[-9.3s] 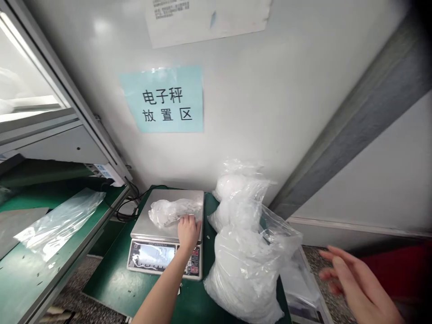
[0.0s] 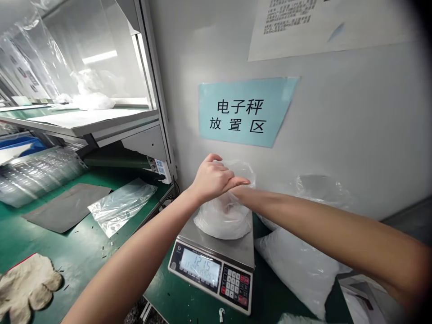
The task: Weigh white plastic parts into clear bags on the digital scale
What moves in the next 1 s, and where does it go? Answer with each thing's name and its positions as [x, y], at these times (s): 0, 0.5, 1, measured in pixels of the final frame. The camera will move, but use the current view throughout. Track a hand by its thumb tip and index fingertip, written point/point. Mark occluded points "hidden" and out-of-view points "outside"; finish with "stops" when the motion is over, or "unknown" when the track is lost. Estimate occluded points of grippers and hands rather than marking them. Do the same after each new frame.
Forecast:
left hand: [249, 180]/[226, 186] [241, 181]/[222, 186] [204, 165]/[209, 177]

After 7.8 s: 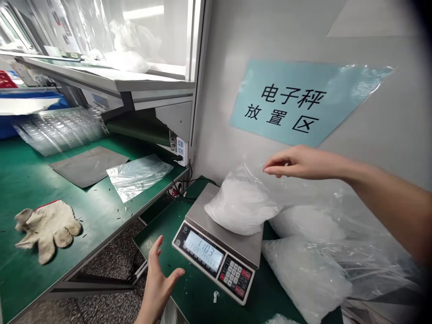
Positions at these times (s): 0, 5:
left hand: [178, 262]/[160, 238] [183, 275]/[173, 251]
right hand: [270, 169]/[269, 172] [237, 210]/[237, 203]

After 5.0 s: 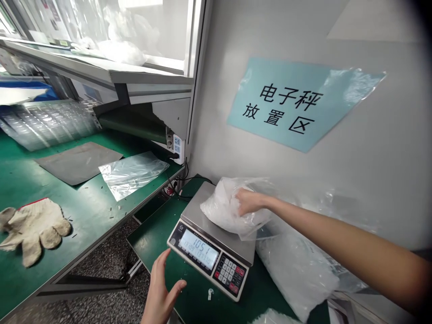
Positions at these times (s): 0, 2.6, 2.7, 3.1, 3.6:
left hand: [179, 274]/[169, 251] [189, 279]/[180, 254] [187, 280]/[178, 256] [185, 283]/[177, 258] [183, 283]/[175, 259]
right hand: [233, 209]/[234, 202] [335, 180]/[340, 182] [307, 186]/[309, 189] [234, 200]/[231, 194] [240, 205]/[235, 197]

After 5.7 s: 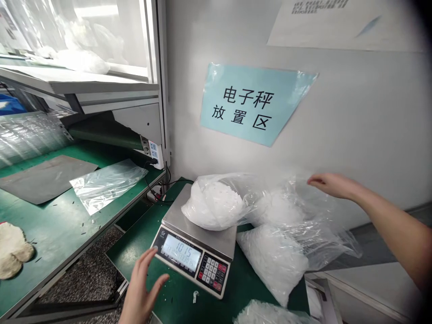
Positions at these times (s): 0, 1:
left hand: [162, 269]/[156, 246] [186, 171]/[178, 149]

